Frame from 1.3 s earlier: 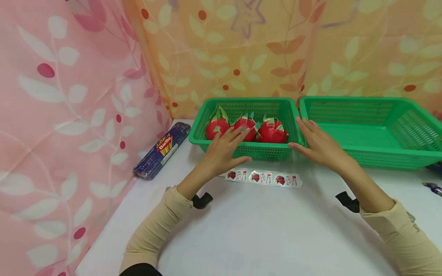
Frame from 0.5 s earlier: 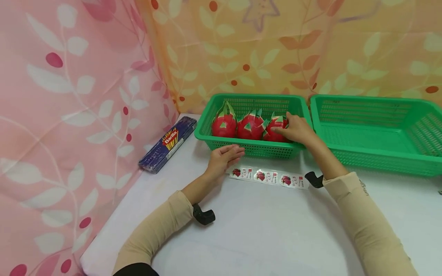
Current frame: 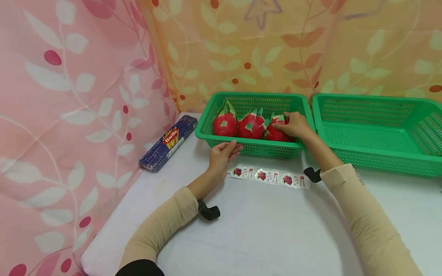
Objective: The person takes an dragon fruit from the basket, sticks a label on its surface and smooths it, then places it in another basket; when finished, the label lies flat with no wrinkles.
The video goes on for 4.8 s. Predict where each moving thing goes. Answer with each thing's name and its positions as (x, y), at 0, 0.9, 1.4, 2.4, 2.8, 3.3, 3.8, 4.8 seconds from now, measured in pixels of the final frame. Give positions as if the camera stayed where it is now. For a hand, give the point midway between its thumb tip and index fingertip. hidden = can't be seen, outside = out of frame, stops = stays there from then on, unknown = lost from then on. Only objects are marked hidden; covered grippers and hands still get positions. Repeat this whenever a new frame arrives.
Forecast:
red dragon fruit: (279, 130) (292, 117) (306, 147) (294, 213) stops
dragon fruit sticker label: (294, 181) (294, 181) (294, 181) (294, 181) (294, 181) (292, 180) (295, 177) (304, 166)
left hand: (236, 142) (236, 142) (237, 141) (237, 140) (254, 154) (275, 166) (276, 166) (273, 164)
right hand: (279, 118) (293, 97) (304, 126) (287, 195) (295, 175) (292, 178) (291, 167) (304, 157)

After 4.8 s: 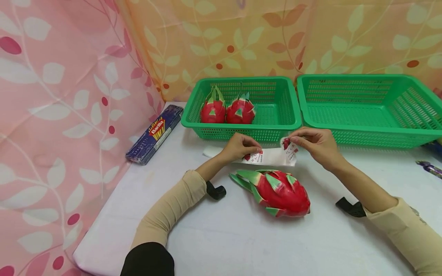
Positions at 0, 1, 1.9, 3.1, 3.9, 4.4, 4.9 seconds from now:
dragon fruit sticker label: (289, 149) (291, 160) (303, 202) (298, 198) (294, 198) (292, 205) (295, 203)
left hand: (260, 150) (285, 153) (290, 202) (291, 201) (269, 169) (226, 133) (222, 128)
right hand: (290, 140) (295, 154) (310, 193) (312, 201) (293, 176) (263, 183) (265, 183)

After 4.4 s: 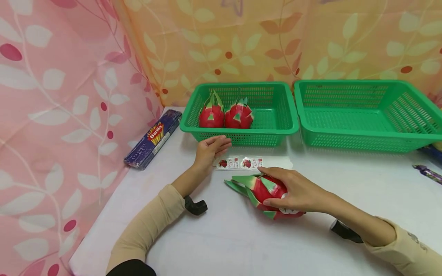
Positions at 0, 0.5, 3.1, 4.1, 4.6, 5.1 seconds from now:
red dragon fruit: (276, 197) (278, 197) (389, 122) stops
dragon fruit sticker label: (291, 209) (293, 207) (397, 123) (390, 124) stops
left hand: (225, 137) (221, 132) stops
right hand: (261, 187) (263, 187) (402, 103) (263, 94) (245, 100) (239, 102)

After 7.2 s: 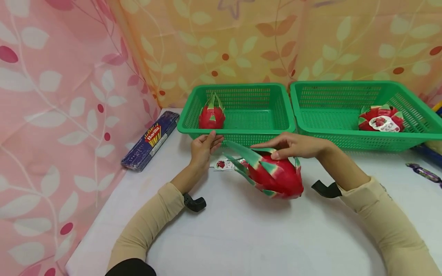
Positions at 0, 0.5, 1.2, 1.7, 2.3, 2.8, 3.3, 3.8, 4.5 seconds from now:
red dragon fruit: (275, 176) (269, 191) stops
white label backing strip: (238, 163) (238, 163) (244, 163) (246, 161) (253, 154) (254, 155) (255, 156) (255, 156) (250, 159)
dragon fruit sticker label: (244, 163) (244, 163) (248, 163) (251, 162) (258, 154) (259, 154) (260, 156) (267, 153) (268, 149)
left hand: (216, 132) (216, 132) (226, 140) (237, 153) (245, 144) (246, 147) (246, 147) (244, 148) (247, 143)
right hand: (262, 153) (251, 174) (249, 160) (256, 162) (264, 151) (265, 150) (256, 151) (264, 141) (266, 140)

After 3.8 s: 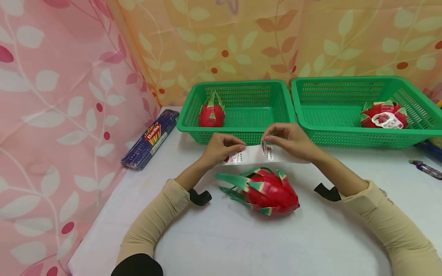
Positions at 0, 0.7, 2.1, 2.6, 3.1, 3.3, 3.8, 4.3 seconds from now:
dragon fruit sticker label: (267, 151) (268, 148) (288, 193) (288, 195) (290, 196) (283, 193) stops
left hand: (244, 146) (247, 142) (278, 186) (277, 190) (285, 194) (281, 195) (275, 193) (272, 193)
right hand: (264, 139) (266, 138) (299, 188) (295, 189) (292, 190) (292, 200) (292, 198) (292, 195)

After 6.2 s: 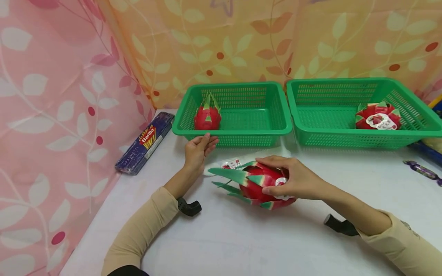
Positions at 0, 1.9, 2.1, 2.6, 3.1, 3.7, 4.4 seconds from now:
red dragon fruit: (267, 186) (341, 115) (339, 118) stops
dragon fruit sticker label: (282, 186) (343, 120) stops
right hand: (259, 175) (344, 100) (341, 103) (344, 103) (292, 89) (225, 97) (204, 109)

